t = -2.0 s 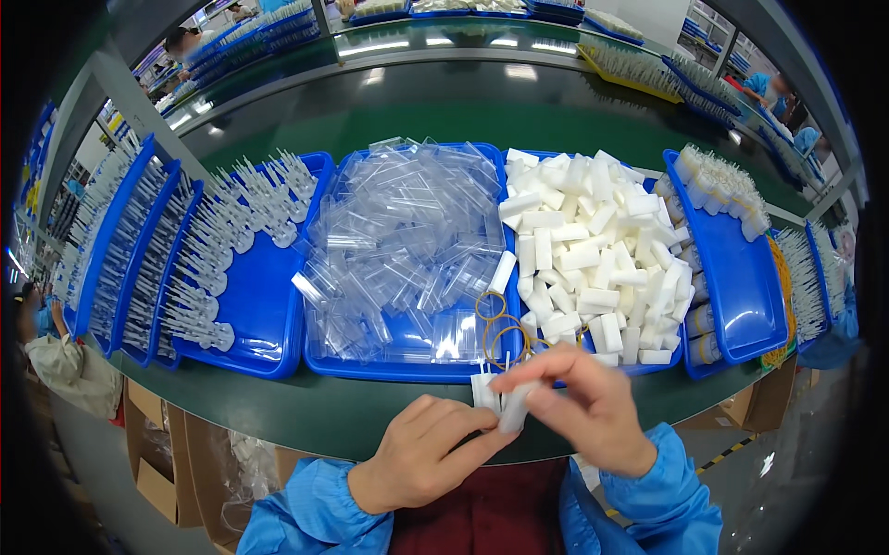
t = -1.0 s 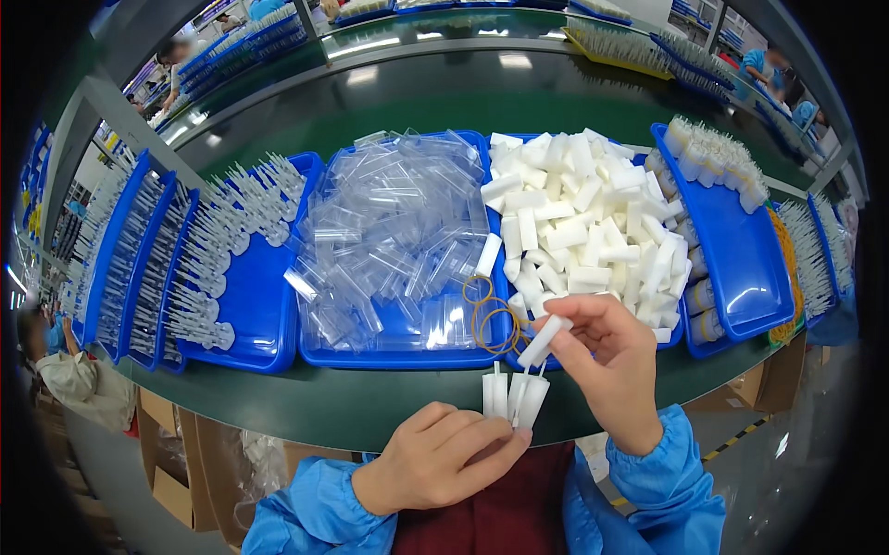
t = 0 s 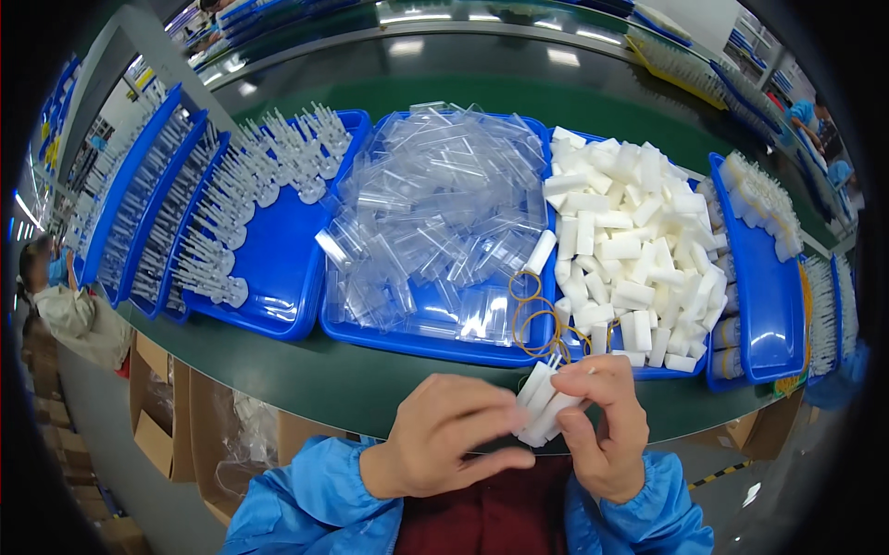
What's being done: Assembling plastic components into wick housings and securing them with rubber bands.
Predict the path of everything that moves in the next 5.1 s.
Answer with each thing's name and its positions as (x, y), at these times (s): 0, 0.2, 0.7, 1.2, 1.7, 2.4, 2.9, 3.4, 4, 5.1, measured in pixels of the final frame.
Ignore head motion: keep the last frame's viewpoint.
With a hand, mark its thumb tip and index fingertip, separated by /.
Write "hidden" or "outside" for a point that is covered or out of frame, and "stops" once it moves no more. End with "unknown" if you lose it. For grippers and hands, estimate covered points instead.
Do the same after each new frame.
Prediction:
pronged plastic holder with white wicks: (543, 407) (516, 420) (392, 374) (444, 374) (500, 389) (501, 395) (502, 395) (520, 410) (446, 389) (456, 381)
clear plastic sleeve: hidden hidden hidden (542, 349) (564, 373) (528, 400) (525, 395) hidden hidden hidden
left hand: (512, 446)/(523, 415) (502, 458)/(509, 397) (384, 410)/(367, 365) (436, 410)/(430, 369) (484, 418)/(491, 379) (490, 414)/(501, 391) (499, 414)/(516, 382) (494, 445)/(480, 400) (442, 418)/(447, 380) (458, 410)/(461, 372)
right hand: (547, 420)/(554, 385) (521, 435)/(516, 408) (443, 354)/(433, 322) (533, 362)/(535, 331) (565, 376)/(564, 353) (537, 413)/(544, 392) (540, 406)/(543, 380) (527, 436)/(558, 391) (525, 362)/(505, 343) (513, 362)/(513, 329)

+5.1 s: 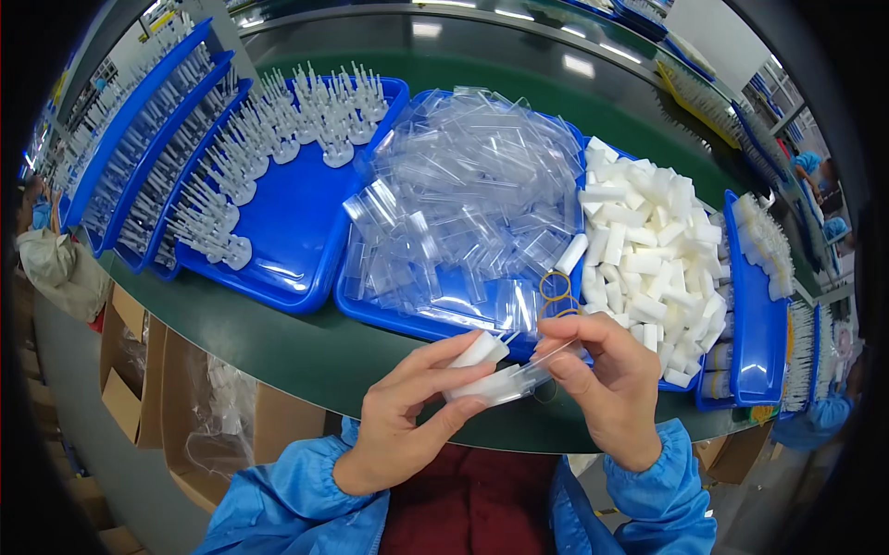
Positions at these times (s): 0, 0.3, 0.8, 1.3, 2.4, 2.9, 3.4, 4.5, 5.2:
pronged plastic holder with white wicks: (481, 373) (496, 382) (509, 383) (519, 377) (477, 379) (500, 384) (508, 391) (533, 399) (469, 368)
clear plastic sleeve: (543, 368) (551, 381) (555, 395) (529, 382) hidden hidden hidden hidden hidden
clear plastic sleeve: hidden hidden hidden hidden hidden (562, 354) (557, 398) (543, 405) hidden
left hand: (479, 403)/(488, 364) (490, 409)/(498, 374) (504, 405)/(515, 376) (511, 423)/(513, 354) (467, 397)/(475, 361) (491, 412)/(500, 372) (502, 410)/(512, 378) (507, 431)/(502, 357) (457, 400)/(459, 354)
right hand: (547, 360)/(549, 327) (547, 381)/(562, 356) (549, 397)/(567, 376) (512, 414)/(566, 335) (537, 264)/(525, 249) (555, 348)/(571, 311) (540, 399)/(573, 380) (519, 422)/(562, 360) (526, 303)/(507, 262)

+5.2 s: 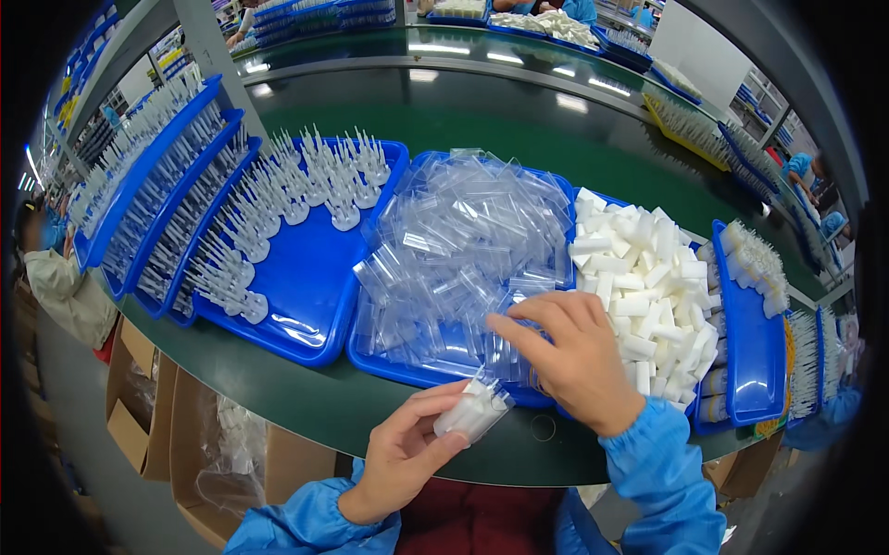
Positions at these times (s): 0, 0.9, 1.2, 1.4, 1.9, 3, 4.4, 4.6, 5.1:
pronged plastic holder with white wicks: (472, 412) (496, 415) (508, 422) (509, 424) (515, 411) (529, 423) (484, 412) (496, 414) (512, 425)
clear plastic sleeve: hidden (550, 396) (560, 416) (546, 430) (535, 414) hidden hidden hidden hidden
clear plastic sleeve: hidden hidden hidden hidden hidden hidden (544, 345) (557, 385) (555, 430)
left hand: (462, 441)/(463, 400) (490, 444)/(495, 408) (502, 451)/(509, 420) (503, 449)/(510, 421) (499, 441)/(510, 400) (526, 454)/(539, 415) (482, 439)/(483, 405) (498, 439)/(500, 405) (512, 442)/(520, 422)
right hand: (523, 352)/(503, 317) (555, 391)/(563, 355) (550, 421)/(573, 393) (540, 436)/(563, 407) (531, 443)/(577, 374) (555, 443)/(563, 408) (546, 365)/(537, 315) (567, 389)/(574, 343) (538, 443)/(588, 424)

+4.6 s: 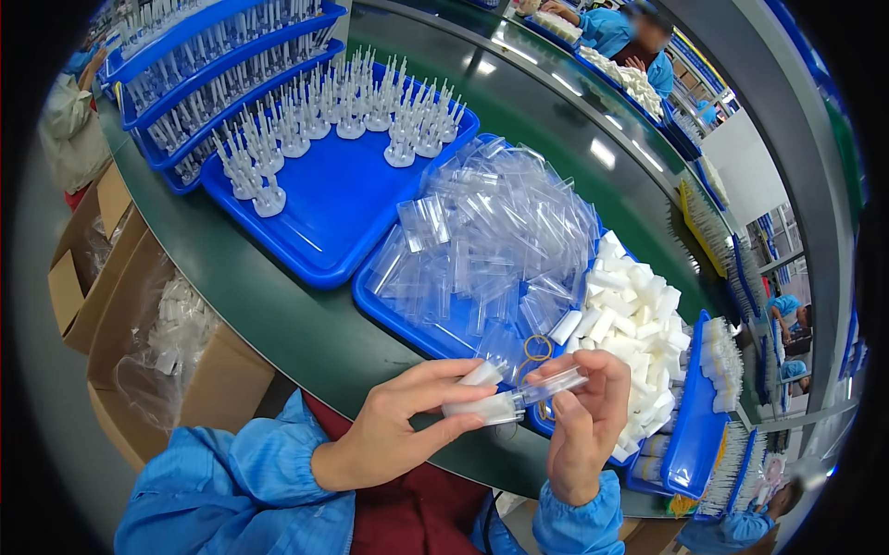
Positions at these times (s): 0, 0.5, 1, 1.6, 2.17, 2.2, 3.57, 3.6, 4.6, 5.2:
pronged plastic holder with white wicks: (481, 397) (493, 412) (496, 410) (500, 385) (495, 426) (491, 431) (434, 413) (437, 411) (537, 443) (502, 396)
clear plastic sleeve: (551, 386) (531, 429) (536, 423) (518, 398) hidden hidden hidden hidden hidden hidden
yellow rubber band: hidden hidden hidden hidden hidden hidden (531, 379) (540, 371) (584, 459) (564, 419)
left hand: (474, 422)/(488, 389) (487, 429)/(502, 412) (501, 421)/(506, 404) (479, 422)/(497, 372) (483, 424)/(483, 362) (480, 417)/(483, 367) (470, 442)/(465, 418) (472, 439)/(469, 414) (548, 486)/(547, 469) (551, 425)/(540, 392)
right hand: (560, 392)/(579, 352) (510, 438)/(563, 432) (537, 420)/(564, 407) (492, 431)/(570, 369) (481, 452)/(535, 399) (479, 461)/(532, 405) (548, 375)/(553, 365) (555, 370)/(563, 362) (560, 458)/(646, 409) (681, 516)/(679, 463)

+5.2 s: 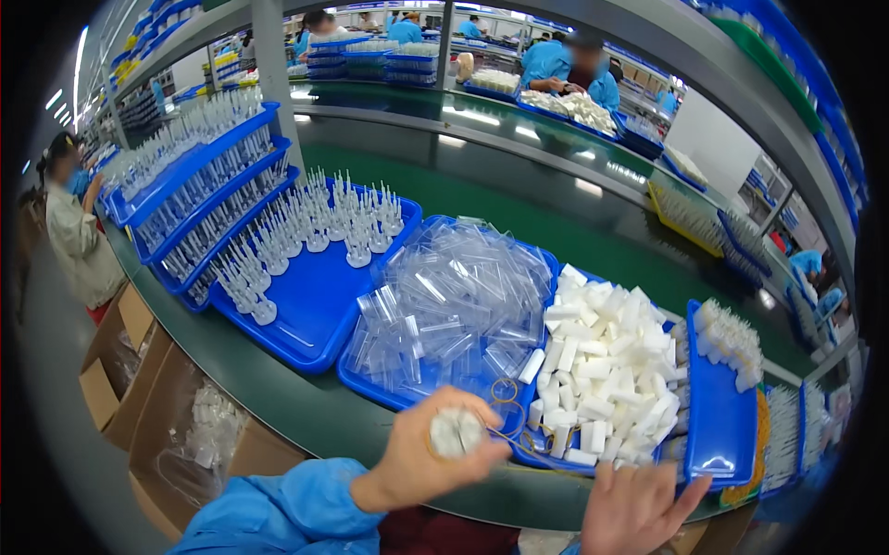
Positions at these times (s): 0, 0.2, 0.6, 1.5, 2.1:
pronged plastic holder with white wicks: (456, 433) (521, 533) (525, 500) (525, 470) (524, 452)
yellow rubber band: (517, 444) (549, 481) (506, 517) (513, 481) (517, 458)
left hand: (506, 451)/(492, 425) (548, 541)/(559, 511) (530, 499)/(550, 416) (528, 488)/(549, 415) (499, 502)/(499, 420)
right hand: (686, 515)/(661, 463) (581, 430)/(615, 383) (492, 528)/(535, 457) (501, 509)/(550, 450) (490, 476)/(533, 448)

